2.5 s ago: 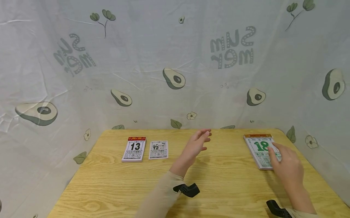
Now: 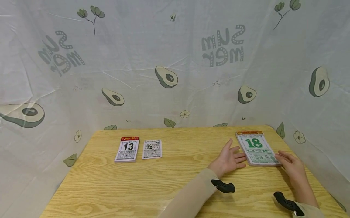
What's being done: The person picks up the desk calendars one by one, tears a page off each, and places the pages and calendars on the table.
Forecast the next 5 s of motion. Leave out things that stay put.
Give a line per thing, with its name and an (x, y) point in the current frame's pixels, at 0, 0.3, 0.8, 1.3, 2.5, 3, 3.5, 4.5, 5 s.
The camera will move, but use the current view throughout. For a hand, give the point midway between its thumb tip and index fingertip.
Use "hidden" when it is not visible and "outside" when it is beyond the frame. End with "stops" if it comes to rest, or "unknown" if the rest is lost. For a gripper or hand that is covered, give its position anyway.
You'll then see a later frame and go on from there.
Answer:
large green-print tear-off calendar: (258, 148) (257, 148) (256, 148) (254, 150) (252, 153) (249, 151) (245, 147) (231, 143) (221, 140)
green number 18 calendar page: (258, 149) (257, 150) (257, 150) (255, 150) (252, 154) (250, 152) (245, 148) (232, 143) (222, 141)
left hand: (240, 143) (238, 143) (238, 144) (239, 146) (244, 151) (239, 150) (234, 148) (220, 142) (211, 138)
right hand: (282, 152) (281, 152) (280, 153) (278, 153) (273, 155) (269, 155) (266, 152) (251, 148) (241, 146)

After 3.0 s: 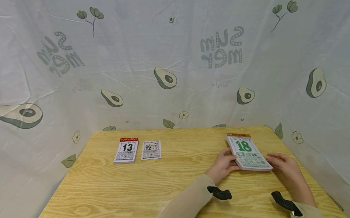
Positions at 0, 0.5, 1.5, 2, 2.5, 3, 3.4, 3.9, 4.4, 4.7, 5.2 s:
large green-print tear-off calendar: (248, 152) (243, 148) (230, 143) (220, 141) (214, 140) (209, 141) (207, 140) (209, 140) (210, 141) stops
green number 18 calendar page: (248, 153) (244, 149) (230, 144) (221, 141) (215, 141) (209, 142) (207, 141) (209, 141) (210, 143) stops
left hand: (238, 151) (232, 149) (218, 143) (209, 139) (200, 130) (199, 129) (197, 129) (199, 128) stops
right hand: (268, 155) (264, 153) (249, 148) (240, 146) (234, 148) (229, 149) (228, 146) (212, 156) (209, 161) stops

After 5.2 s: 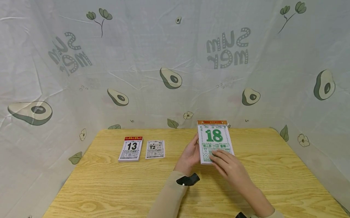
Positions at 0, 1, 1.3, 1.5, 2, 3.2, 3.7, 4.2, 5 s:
large green-print tear-off calendar: (215, 142) (222, 145) (223, 146) stops
green number 18 calendar page: (215, 144) (222, 146) (223, 147) (223, 147) (222, 145) (229, 145) (230, 146) (230, 146) hidden
left hand: (206, 130) (211, 134) (213, 135) (212, 134) (211, 133) (209, 134) stops
right hand: (215, 161) (217, 160) (218, 160) (219, 159) (223, 155) (241, 146) (245, 146) (245, 146) unknown

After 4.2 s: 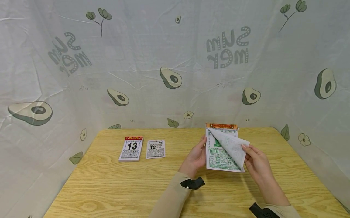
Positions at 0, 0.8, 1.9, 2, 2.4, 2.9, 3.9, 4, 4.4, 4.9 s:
large green-print tear-off calendar: (224, 148) (223, 147) (223, 147) (223, 147) (222, 147) (222, 148) (224, 151) (224, 152) (228, 155) (231, 157)
green number 18 calendar page: (231, 146) hidden hidden hidden (233, 146) (232, 146) (231, 151) (232, 152) (235, 156) (237, 158)
left hand: (210, 133) (209, 134) (209, 134) (209, 134) (208, 134) (208, 134) (212, 136) (213, 137) (217, 139) (220, 140)

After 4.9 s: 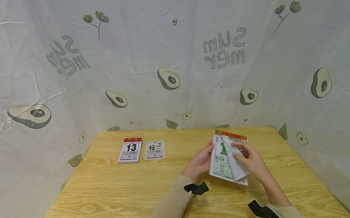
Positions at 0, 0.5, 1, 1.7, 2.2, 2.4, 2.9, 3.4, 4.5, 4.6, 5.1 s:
large green-print tear-off calendar: (229, 157) (230, 158) (230, 157) (230, 159) (232, 160) (232, 160) (232, 160) (226, 154) (227, 155) (227, 155) (223, 153)
green number 18 calendar page: (236, 157) (236, 158) (236, 159) (235, 159) (238, 161) (238, 161) (238, 161) (238, 155) (242, 155) stops
right hand: (235, 149) (235, 149) (236, 148) (236, 148) (237, 149) (237, 149) (238, 148) (242, 146) (244, 144) stops

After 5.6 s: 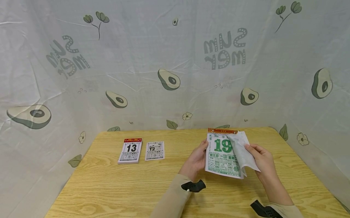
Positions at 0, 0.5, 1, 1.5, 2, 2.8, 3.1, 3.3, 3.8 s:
large green-print tear-off calendar: (224, 153) (223, 152) (221, 149) (219, 149) (218, 148) (219, 153) stops
green number 18 calendar page: (242, 152) (243, 150) (245, 149) (246, 148) (249, 146) (255, 148) (258, 155) (260, 154) (262, 153)
right hand: (248, 144) (250, 144) (254, 143) (256, 143) (261, 141) (265, 143) (269, 144) (270, 143) (273, 143)

